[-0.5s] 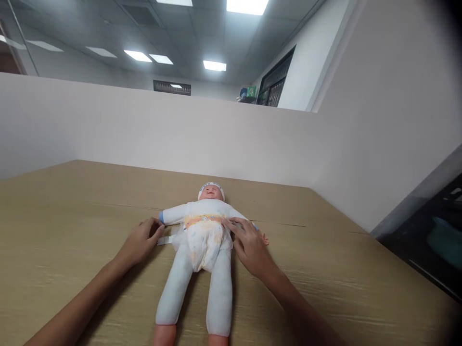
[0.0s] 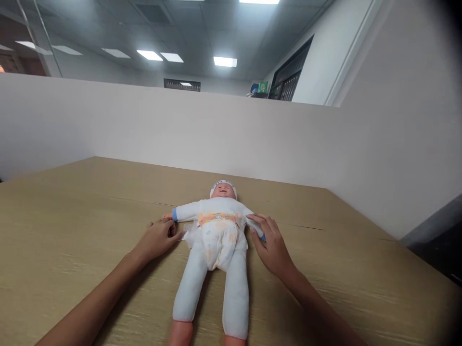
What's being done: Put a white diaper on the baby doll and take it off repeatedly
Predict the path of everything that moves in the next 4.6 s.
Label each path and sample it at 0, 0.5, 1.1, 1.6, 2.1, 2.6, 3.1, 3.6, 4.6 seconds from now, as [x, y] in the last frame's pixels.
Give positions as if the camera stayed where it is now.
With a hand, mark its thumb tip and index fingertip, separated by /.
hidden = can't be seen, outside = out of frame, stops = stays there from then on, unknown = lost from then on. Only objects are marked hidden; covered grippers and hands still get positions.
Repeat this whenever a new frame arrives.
left hand: [182, 230]/[172, 235] [184, 233]/[172, 236] [184, 214]/[175, 228] [186, 211]/[177, 226] unknown
right hand: [253, 227]/[246, 217] [195, 219]/[193, 210] [196, 222]/[188, 226] [194, 225]/[205, 233] [213, 206]/[218, 218] [205, 214]/[216, 221] [211, 212]/[218, 221] [213, 216]/[222, 217] [224, 291]/[220, 286]

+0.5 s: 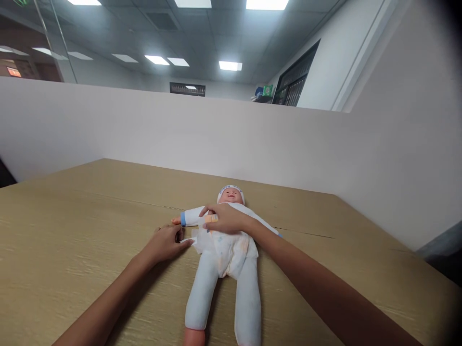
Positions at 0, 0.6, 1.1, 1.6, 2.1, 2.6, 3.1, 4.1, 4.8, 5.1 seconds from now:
left hand: [192, 238]/[180, 241] [193, 219]/[184, 233] [195, 216]/[186, 231] unknown
right hand: [204, 224]/[201, 216] [205, 228]/[197, 232] [203, 230]/[214, 239] [223, 212]/[228, 225] [214, 220]/[226, 228] [220, 218]/[227, 227] [222, 222]/[232, 223] [237, 301]/[233, 296] [241, 270]/[243, 277] [242, 277]/[239, 273]

